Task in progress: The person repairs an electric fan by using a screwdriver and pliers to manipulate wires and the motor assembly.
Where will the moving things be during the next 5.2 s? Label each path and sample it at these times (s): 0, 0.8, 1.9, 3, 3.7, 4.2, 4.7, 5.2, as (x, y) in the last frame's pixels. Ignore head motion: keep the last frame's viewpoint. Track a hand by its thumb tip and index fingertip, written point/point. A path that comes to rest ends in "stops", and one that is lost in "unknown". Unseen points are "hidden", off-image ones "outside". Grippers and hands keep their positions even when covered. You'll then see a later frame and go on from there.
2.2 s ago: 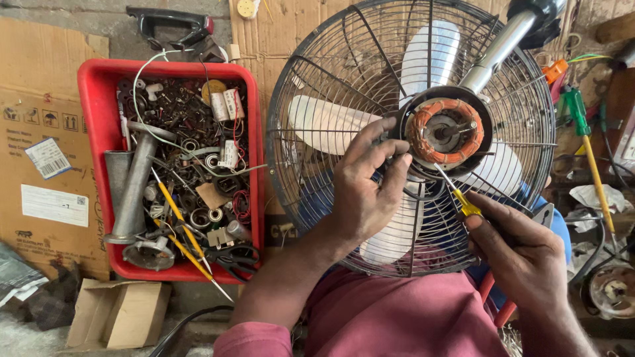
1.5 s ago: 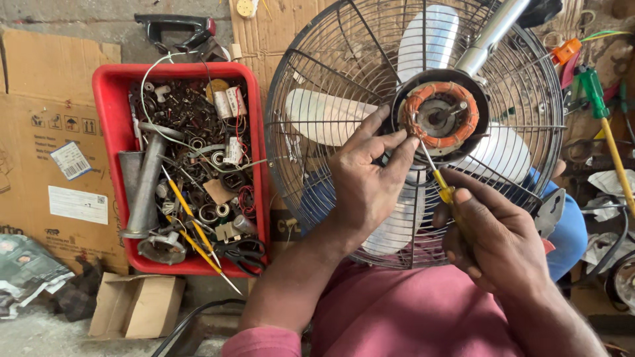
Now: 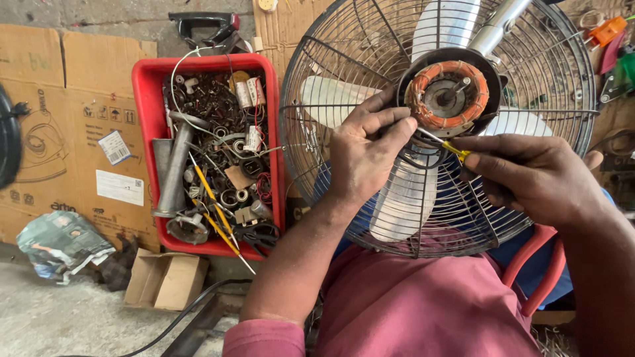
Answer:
yellow-handled screwdriver: (451, 150) (485, 169) (412, 191) (502, 181) (476, 176) (490, 180) (452, 150) (458, 141)
electric fan with wire cage and exposed motor: (443, 107) (442, 107) (375, 104) (438, 89) (441, 84) (443, 96) (432, 93) (423, 93)
left hand: (411, 121)/(409, 111) (410, 123)/(406, 115) (333, 124)/(329, 121) (395, 104)/(387, 96) (398, 99)/(390, 70) (410, 105)/(402, 80) (396, 108)/(391, 81) (403, 99)/(400, 86)
right hand: (472, 159)/(456, 143) (511, 192)/(497, 169) (422, 250)/(409, 219) (504, 243)/(486, 202) (480, 214)/(469, 188) (498, 216)/(501, 177) (469, 167)/(463, 147) (472, 164)/(473, 140)

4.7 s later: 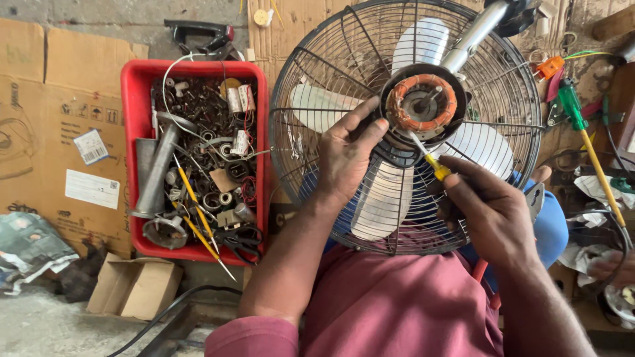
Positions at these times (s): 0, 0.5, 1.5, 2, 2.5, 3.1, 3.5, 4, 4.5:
yellow-handled screwdriver: (435, 165) (441, 157) (413, 164) (409, 161) (403, 160) (396, 140) (395, 138) (397, 153) (395, 133)
left hand: (383, 126)/(377, 101) (390, 117)/(386, 105) (386, 116)/(386, 107) stops
right hand: (451, 181)/(443, 162) (454, 177)/(453, 156) (413, 177)/(409, 152) (408, 177)/(404, 153) (399, 173)/(397, 145) (391, 166)/(395, 135) (390, 170)/(393, 140) (389, 172)/(395, 137) (392, 162)/(396, 134)

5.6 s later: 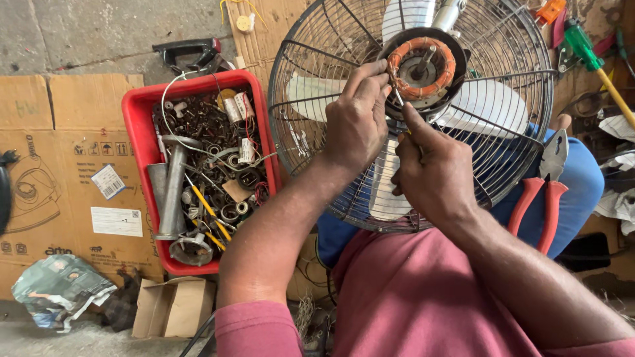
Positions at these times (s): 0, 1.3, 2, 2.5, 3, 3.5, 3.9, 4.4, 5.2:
yellow-handled screwdriver: (407, 127) (404, 130) (407, 129) (421, 123) (410, 130) (416, 124) (404, 125) (411, 127) (411, 132)

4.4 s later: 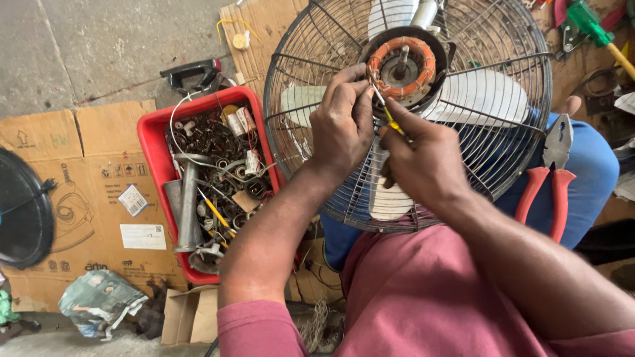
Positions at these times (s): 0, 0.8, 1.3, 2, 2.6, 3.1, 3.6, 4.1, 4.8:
yellow-handled screwdriver: (394, 124) (395, 130) (427, 144) (557, 131) (612, 193) (610, 191) (612, 183) (614, 176) (611, 167)
electric fan with wire cage and exposed motor: (405, 83) (398, 82) (408, 82) (414, 74) (423, 67) (419, 69) (413, 69) (408, 70) (403, 73)
left hand: (369, 87)/(363, 85) (359, 82)/(355, 82) (346, 63)/(351, 63) (367, 87)/(359, 80) (383, 79)/(376, 65) (370, 72)/(368, 71) (362, 72)/(362, 71) (358, 80)/(361, 69) (373, 99)/(366, 86)
right hand: (381, 132)/(383, 95) (390, 147)/(389, 112) (425, 162)/(424, 132) (559, 163)/(556, 134) (615, 172)/(602, 171) (614, 173)/(601, 175) (615, 165)/(604, 170) (613, 161)/(601, 167) (615, 163)/(596, 165)

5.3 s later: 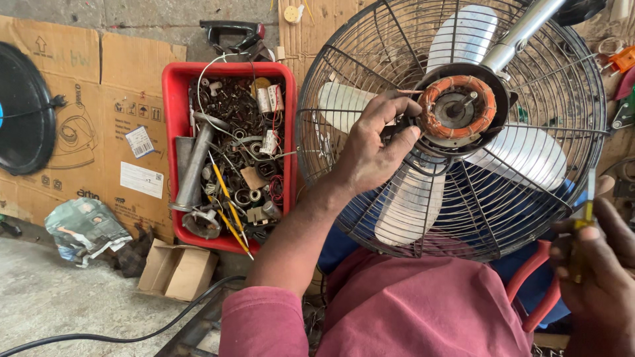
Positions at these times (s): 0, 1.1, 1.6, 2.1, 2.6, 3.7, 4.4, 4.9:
yellow-handled screwdriver: (586, 216) (464, 177) (462, 172) (472, 166) (470, 167) (448, 165) (450, 165) (459, 173)
left hand: (416, 133)/(419, 111) (419, 137)/(422, 116) (419, 133)/(415, 112) (420, 134)/(417, 106) (422, 132)/(423, 102) (430, 139)/(424, 107) stops
right hand: (595, 230)/(592, 200) (471, 200)/(470, 174) (472, 188)/(466, 168) (489, 178)/(479, 161) (490, 170)/(474, 160) (456, 177)/(453, 150) (457, 177)/(455, 152) (460, 192)/(464, 168)

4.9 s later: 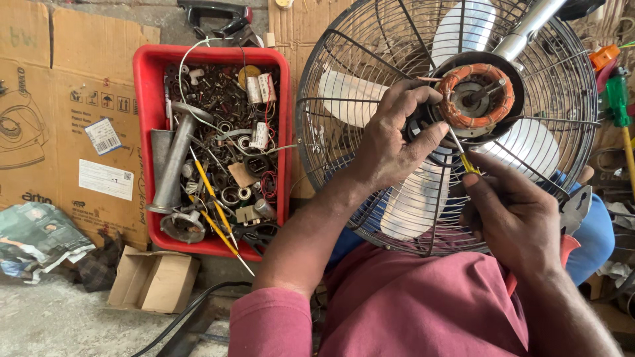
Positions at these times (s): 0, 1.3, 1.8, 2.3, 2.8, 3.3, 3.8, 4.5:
yellow-handled screwdriver: (467, 164) (469, 115) (485, 108) (513, 112) (491, 129) (473, 120) (453, 122) (482, 111)
electric fan with wire cage and exposed motor: (464, 107) (453, 97) (453, 96) (448, 98) (458, 95) (451, 96) stops
left hand: (444, 128)/(437, 96) (456, 118)/(434, 88) (456, 116)/(434, 90) (454, 119)/(432, 92) (459, 118)/(435, 91) stops
right hand: (471, 183)/(471, 159) (482, 121)/(485, 108) (504, 107)/(502, 105) (535, 107)/(532, 104) (506, 142)/(505, 122) (486, 128)/(485, 115) (461, 131)/(460, 116) (499, 116)/(494, 105)

